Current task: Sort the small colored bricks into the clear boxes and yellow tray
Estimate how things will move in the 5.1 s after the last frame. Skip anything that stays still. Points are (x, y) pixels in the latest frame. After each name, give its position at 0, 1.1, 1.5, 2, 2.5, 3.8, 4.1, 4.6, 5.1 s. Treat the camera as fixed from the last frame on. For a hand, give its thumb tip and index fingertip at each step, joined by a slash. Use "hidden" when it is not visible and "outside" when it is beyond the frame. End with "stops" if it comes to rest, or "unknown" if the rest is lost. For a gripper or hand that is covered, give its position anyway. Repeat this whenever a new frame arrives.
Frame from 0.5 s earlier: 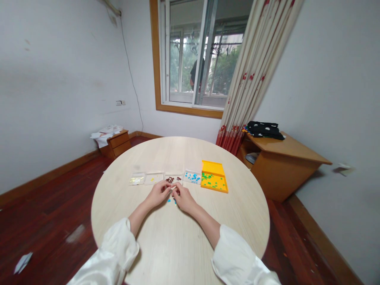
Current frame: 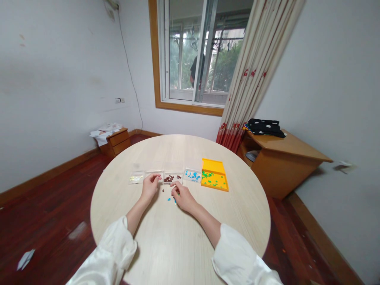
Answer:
small brown brick: (163, 191) (167, 174) hidden hidden hidden hidden hidden hidden hidden
small brown brick: hidden hidden (173, 195) (176, 190) (177, 185) (174, 183) (173, 181) (168, 179) hidden
left hand: (158, 177)/(161, 176) (167, 175)/(169, 175) (165, 176)/(166, 172) (171, 179)/(173, 178) (177, 185)/(179, 184) (174, 183)/(174, 184) (173, 182)/(173, 183) (169, 179)/(170, 180) (170, 179)/(170, 180)
right hand: (174, 191)/(170, 188) (175, 197)/(173, 198) (175, 198)/(173, 199) (177, 191)/(175, 193) (179, 185)/(176, 184) (184, 189)/(180, 191) (184, 191)/(179, 194) (184, 192)/(179, 194) (183, 188)/(180, 191)

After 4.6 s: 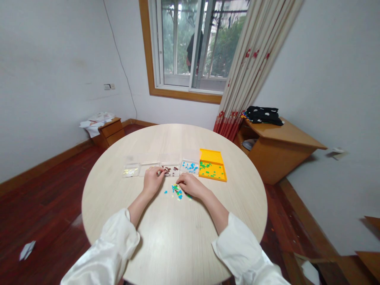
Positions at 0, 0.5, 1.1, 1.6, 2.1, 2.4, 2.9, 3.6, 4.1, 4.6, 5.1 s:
small brown brick: (177, 183) (178, 180) (175, 176) (175, 176) (175, 176) (174, 177) (171, 175) (165, 170) hidden hidden hidden
small brown brick: hidden hidden hidden hidden hidden hidden hidden (176, 185) (176, 181) (174, 178) (166, 171)
left hand: (164, 172)/(165, 172) (165, 172)/(166, 173) (174, 178)/(176, 175) (174, 178)/(176, 176) (174, 178)/(176, 177) (174, 178)/(175, 178) (172, 176)/(172, 176) (164, 172)/(165, 171) (168, 174)/(169, 174) (174, 179)/(176, 178) (165, 172)/(166, 173)
right hand: (181, 184)/(175, 187) (180, 180)/(177, 183) (177, 177)/(175, 176) (177, 177)/(175, 177) (177, 177)/(176, 177) (178, 177)/(176, 177) (179, 177)/(175, 177) (179, 186)/(175, 189) (178, 181)/(175, 183) (177, 178)/(174, 179) (177, 192)/(176, 191)

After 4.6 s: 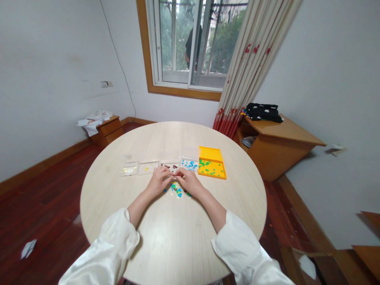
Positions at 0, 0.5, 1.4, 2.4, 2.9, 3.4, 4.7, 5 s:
small brown brick: (173, 176) (165, 169) hidden hidden hidden hidden hidden hidden
small brown brick: hidden hidden (173, 187) (176, 175) (179, 170) hidden hidden hidden
small brown brick: hidden hidden hidden hidden (172, 188) (171, 178) (167, 169) hidden
left hand: (173, 177)/(175, 176) (165, 171)/(165, 172) (166, 172)/(167, 172) (173, 189)/(174, 190) (172, 189)/(173, 191) (172, 179)/(172, 181) (166, 171)/(169, 169) (162, 170)/(166, 168)
right hand: (176, 177)/(174, 177) (177, 190)/(175, 190) (176, 189)/(172, 190) (178, 177)/(174, 179) (181, 172)/(177, 171) (181, 173)/(178, 173) (180, 173)/(174, 167) (181, 173)/(176, 172)

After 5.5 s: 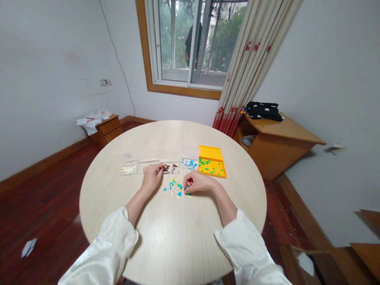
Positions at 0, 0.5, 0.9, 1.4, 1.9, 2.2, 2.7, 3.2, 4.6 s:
small brown brick: (185, 191) (183, 186) (181, 172) (175, 173) (170, 171) (165, 168) hidden hidden hidden
small yellow brick: hidden hidden hidden hidden hidden hidden (179, 189) (177, 177) (145, 166)
left hand: (161, 169)/(165, 167) (163, 170)/(165, 168) (166, 171)/(168, 170) (174, 175)/(175, 173) (171, 171)/(173, 172) (165, 167)/(166, 169) (165, 168)/(165, 170) (174, 175)/(173, 178) (145, 164)/(146, 165)
right hand: (186, 193)/(186, 191) (186, 188)/(184, 188) (181, 173)/(181, 176) (173, 173)/(177, 176) (175, 177)/(177, 179) (181, 191)/(179, 190) (182, 191)/(179, 191) (179, 178)/(177, 180) (183, 179)/(179, 182)

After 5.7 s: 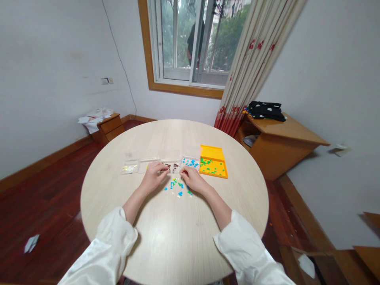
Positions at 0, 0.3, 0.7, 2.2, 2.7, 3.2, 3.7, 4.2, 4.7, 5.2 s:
small yellow brick: hidden hidden hidden (180, 177) (176, 176) (160, 164) (151, 164) (149, 166) hidden hidden
left hand: (168, 171)/(168, 171) (177, 176)/(177, 176) (176, 175)/(176, 176) (163, 168)/(164, 169) (176, 177)/(176, 177) (160, 165)/(161, 166) (151, 165)/(153, 163) (152, 165)/(154, 163) (162, 168)/(164, 168) (170, 175)/(170, 173)
right hand: (181, 174)/(180, 176) (177, 175)/(176, 177) (175, 175)/(176, 177) (181, 178)/(179, 181) (175, 177)/(176, 179) (174, 180)/(172, 180) (175, 181)/(173, 182) (176, 181)/(173, 182) (177, 181)/(174, 182) (175, 177)/(173, 177)

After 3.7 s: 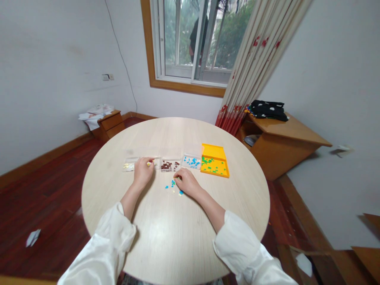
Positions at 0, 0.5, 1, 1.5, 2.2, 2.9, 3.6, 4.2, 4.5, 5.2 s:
small yellow brick: hidden (175, 179) (175, 178) (175, 172) (174, 173) (148, 162) hidden hidden hidden hidden
small white brick: hidden hidden hidden hidden hidden hidden (180, 178) (179, 174) (175, 169) (175, 171)
left hand: (152, 163)/(155, 161) (153, 163)/(155, 161) (164, 166)/(165, 166) (172, 173)/(172, 171) (173, 173)/(174, 175) (149, 163)/(150, 161) (155, 162)/(158, 162) (168, 168)/(170, 169) (174, 171)/(175, 171) (175, 173)/(173, 172)
right hand: (177, 179)/(174, 180) (178, 179)/(174, 180) (178, 179)/(175, 180) (176, 175)/(174, 175) (177, 173)/(174, 173) (182, 179)/(178, 180) (181, 179)/(178, 181) (180, 175)/(178, 176) (178, 171)/(175, 171) (177, 173)/(171, 172)

